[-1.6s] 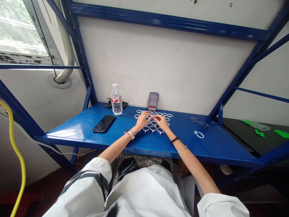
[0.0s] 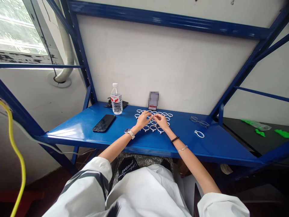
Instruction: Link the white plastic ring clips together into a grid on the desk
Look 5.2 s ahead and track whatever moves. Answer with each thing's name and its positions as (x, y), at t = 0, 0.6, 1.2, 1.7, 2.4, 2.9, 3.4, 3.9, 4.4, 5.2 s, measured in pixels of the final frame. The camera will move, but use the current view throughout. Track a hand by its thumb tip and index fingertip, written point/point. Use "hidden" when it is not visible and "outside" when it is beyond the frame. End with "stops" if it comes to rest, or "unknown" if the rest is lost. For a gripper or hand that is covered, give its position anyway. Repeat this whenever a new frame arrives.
right hand: (153, 116)/(152, 117) (168, 111)/(166, 110) (199, 122)/(201, 120) (200, 123)/(201, 122) (175, 114)/(172, 115) (152, 118)/(151, 117) (155, 116)/(154, 117) stops

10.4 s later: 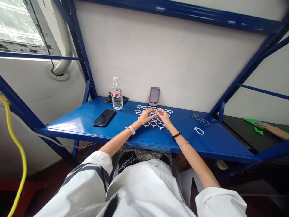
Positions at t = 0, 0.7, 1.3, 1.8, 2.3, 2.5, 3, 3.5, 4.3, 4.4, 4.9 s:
white plastic ring clip: (153, 113) (153, 113) (153, 113) (153, 113) (153, 114) (153, 114) (152, 114) (153, 113) (150, 130) stops
left hand: (157, 115)/(156, 112) (156, 115)/(156, 112) (156, 114)/(155, 115) (156, 115)/(155, 115) (157, 117)/(156, 112) (157, 116)/(156, 113) (157, 116)/(155, 112) (154, 111)/(154, 109) (150, 109)/(152, 110) (150, 109)/(152, 110) (148, 107)/(150, 108)
right hand: (156, 112)/(156, 112) (156, 112)/(156, 113) (156, 112)/(156, 113) (156, 112)/(156, 114) (156, 112)/(158, 114) (156, 112)/(158, 114) (156, 112)/(158, 114) (156, 112)/(156, 112) (151, 124)/(150, 126) (157, 120)/(156, 122) (196, 131)/(197, 131)

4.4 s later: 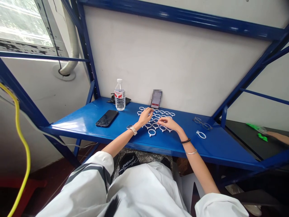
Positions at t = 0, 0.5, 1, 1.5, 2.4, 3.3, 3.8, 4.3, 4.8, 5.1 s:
white plastic ring clip: (202, 135) (199, 133) (157, 113) stops
left hand: (152, 111)/(154, 112) (150, 109)/(152, 110) (156, 113)/(157, 111) (157, 113)/(157, 115) (158, 115)/(157, 117) (158, 116)/(155, 118) (158, 116)/(156, 113) stops
right hand: (159, 122)/(158, 124) (198, 134)/(199, 135) (159, 114)/(158, 114) (158, 114)/(158, 114) (158, 114)/(159, 114) (157, 115)/(158, 114) (159, 113)/(159, 114) stops

